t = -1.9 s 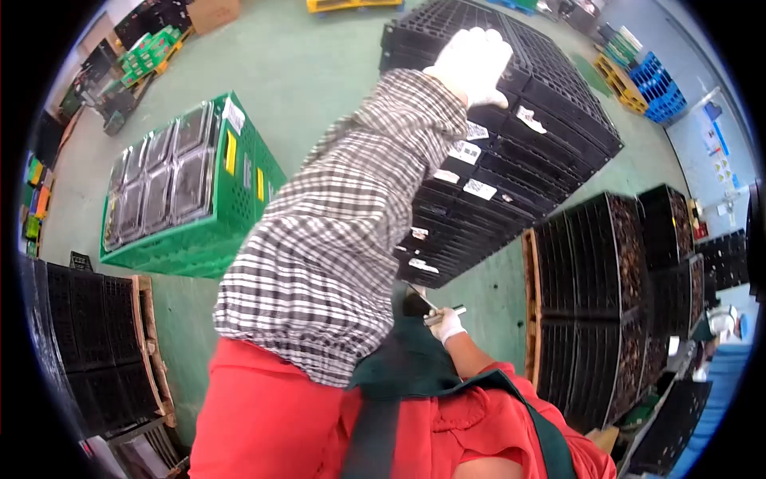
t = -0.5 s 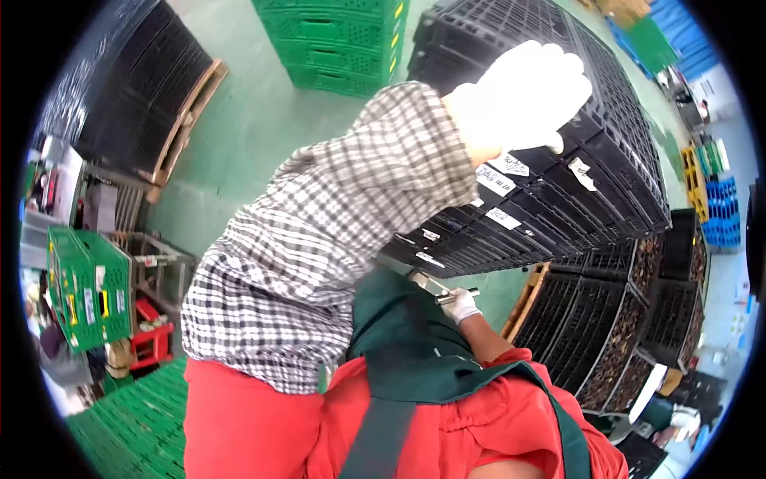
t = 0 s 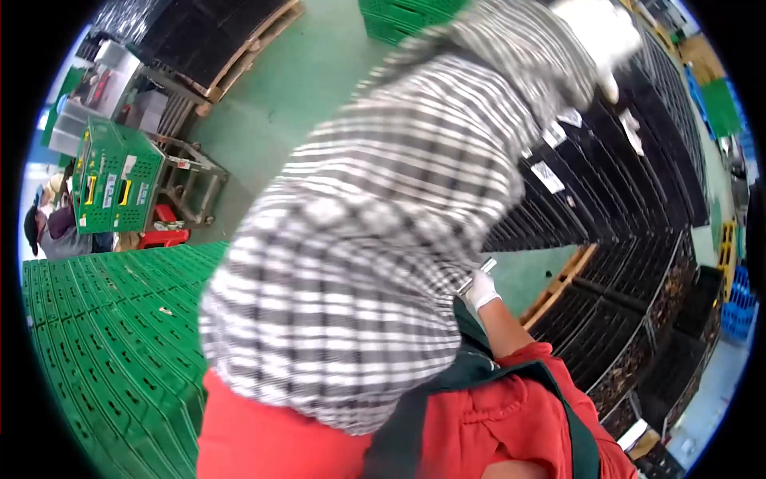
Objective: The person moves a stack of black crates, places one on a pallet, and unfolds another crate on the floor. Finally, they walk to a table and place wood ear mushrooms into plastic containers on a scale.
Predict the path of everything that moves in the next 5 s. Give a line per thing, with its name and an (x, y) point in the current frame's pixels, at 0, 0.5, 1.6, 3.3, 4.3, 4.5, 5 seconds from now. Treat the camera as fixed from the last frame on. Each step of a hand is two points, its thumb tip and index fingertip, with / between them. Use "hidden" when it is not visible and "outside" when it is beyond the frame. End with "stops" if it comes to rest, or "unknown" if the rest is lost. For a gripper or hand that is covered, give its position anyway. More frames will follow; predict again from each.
tall stack of folded black crates: (604, 162) (604, 249) hidden (552, 114) (610, 215) (642, 191) (663, 222)
metal T-handled pulling hook: (476, 277) (466, 323) hidden (444, 343) (452, 350) (458, 353) (468, 374)
left hand: (618, 92)/(620, 47) (661, 218)/(693, 159) unknown
right hand: (473, 265)/(470, 268) (462, 330)/(467, 325) outside/(417, 475) (432, 346)/(435, 346) (446, 359)/(448, 359) (451, 361)/(452, 362) (459, 380)/(462, 380)

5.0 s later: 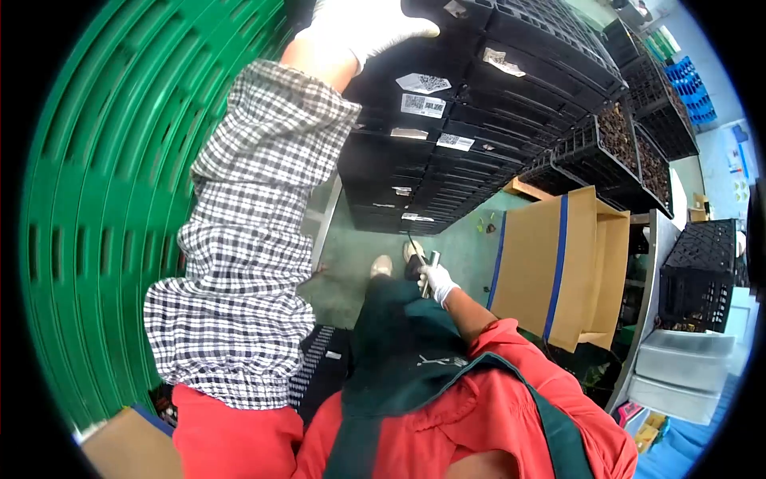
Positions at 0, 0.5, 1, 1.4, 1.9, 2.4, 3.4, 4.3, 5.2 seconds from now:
tall stack of folded black crates: (455, 108) (468, 89) (436, 99) (413, 167) (398, 211) (687, 150) (717, 225) (647, 41) outside
metal T-handled pulling hook: (424, 263) (448, 250) (432, 298) (426, 348) (414, 347) (589, 315) (687, 282) (677, 95) (619, 1)
left hand: (424, 25)/outside (433, 25)/outside (348, 52)/outside (313, 169)/(228, 34) (266, 252)/(169, 133) (661, 172)/(700, 114) (744, 197)/(742, 199) outside outside
right hand: (419, 268)/(421, 269) (445, 253)/(446, 251) (422, 285)/(425, 288) (418, 333)/(421, 339) (410, 336)/(411, 341) (592, 308)/(590, 311) (688, 294)/(688, 295) (685, 106)/(685, 106) (625, 7)/(625, 7)

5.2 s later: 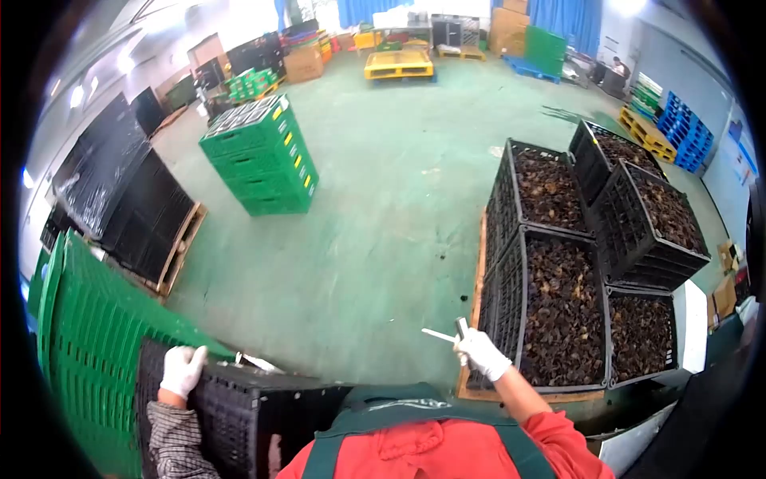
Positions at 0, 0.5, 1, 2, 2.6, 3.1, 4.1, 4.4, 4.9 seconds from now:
tall stack of folded black crates: (239, 425) (281, 280) hidden hidden hidden hidden hidden hidden hidden
metal T-handled pulling hook: (443, 336) (516, 225) (465, 89) (500, 44) (508, 43) (507, 31) (504, 22) (495, 18) (484, 13)
left hand: (203, 349)/(202, 365) (254, 243)/(237, 257) (347, 121)/(335, 125) (473, 38)/(470, 39) (484, 32)/(482, 33) (475, 31)/(473, 32) (484, 23)/(482, 24) (483, 15)/(482, 17) (474, 16)/(473, 17)
right hand: (455, 348)/(457, 347) (524, 231)/(525, 231) (467, 88)/(469, 90) (498, 43)/(498, 46) (505, 42)/(506, 44) (506, 31)/(507, 32) (505, 22)/(505, 23) (497, 18)/(497, 18) (486, 13)/(486, 13)

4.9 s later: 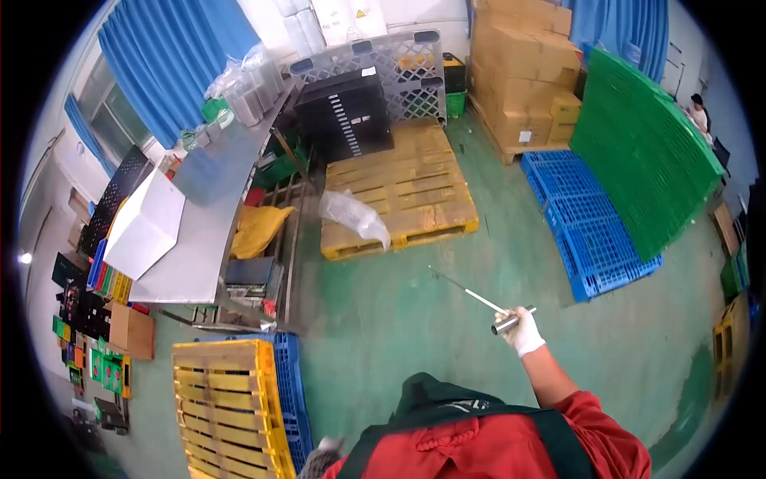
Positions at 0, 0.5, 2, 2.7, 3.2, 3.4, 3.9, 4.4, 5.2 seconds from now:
metal T-handled pulling hook: (486, 302) (401, 95) (396, 58) (379, 64) (361, 65) (369, 69) (370, 110) (386, 160) (413, 149)
stack of folded black crates with white paper label: (343, 117) (343, 117) (376, 49) (359, 51) (344, 53) (350, 57) (358, 79) (375, 113) (388, 110)
left hand: (361, 425)/(355, 427) (337, 129)/(336, 135) (386, 54)/(382, 50) (368, 59)/(366, 54) (354, 61)/(353, 56) (360, 66)/(359, 60) (355, 97)/(356, 86) (370, 135)/(374, 123) (380, 135)/(383, 122)
right hand: (513, 308)/(509, 310) (414, 91)/(411, 93) (402, 57)/(401, 57) (381, 64)/(381, 64) (365, 64)/(364, 64) (373, 68)/(372, 68) (373, 111)/(373, 111) (386, 163)/(386, 164) (413, 154)/(414, 153)

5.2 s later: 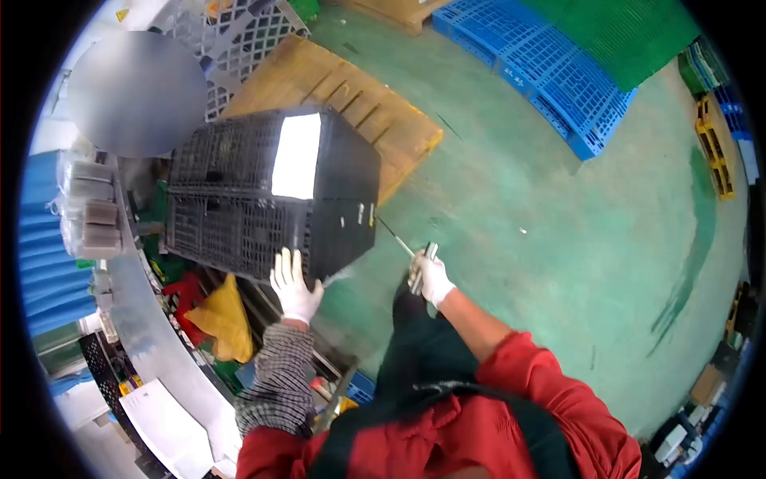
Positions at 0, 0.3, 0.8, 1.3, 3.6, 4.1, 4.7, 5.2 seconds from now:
metal T-handled pulling hook: (406, 248) (414, 263) (519, 337) (598, 416) hidden hidden hidden hidden
stack of folded black crates with white paper label: (273, 195) (261, 213) (372, 315) (545, 439) hidden hidden hidden hidden
left hand: (320, 281)/(298, 250) (319, 270)/(296, 259) (420, 373)/(400, 375) (566, 444)/(562, 447) unknown
right hand: (416, 263)/(418, 262) (425, 273)/(428, 275) (529, 340)/(530, 341) (603, 416)/(603, 415) unknown

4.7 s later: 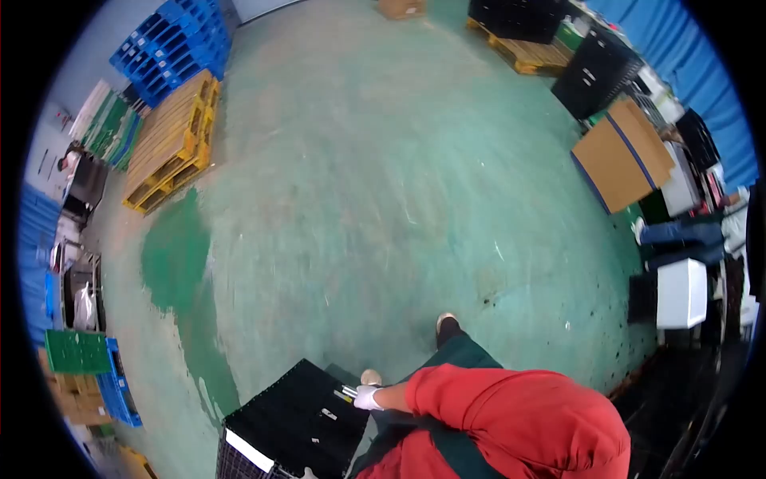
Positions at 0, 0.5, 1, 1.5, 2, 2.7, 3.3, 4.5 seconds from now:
metal T-handled pulling hook: (349, 392) (501, 217) (568, 85) (639, 55) (649, 37) (640, 26) (645, 21) (632, 31)
stack of folded black crates with white paper label: (293, 425) (404, 343) (541, 152) (634, 79) (658, 69) (645, 43) (646, 39) (639, 49)
left hand: (308, 468)/(296, 476) (457, 347)/(445, 365) (579, 126)/(581, 127) (655, 63)/(655, 65) (668, 55)/(668, 57) (657, 35)/(656, 35) (659, 35)/(661, 35) (632, 30)/(630, 30)
right hand: (360, 403)/(361, 402) (515, 225)/(515, 225) (572, 88)/(571, 88) (635, 49)/(635, 49) (649, 37)/(647, 36) (637, 21)/(636, 21) (642, 16)/(641, 16) (632, 26)/(631, 27)

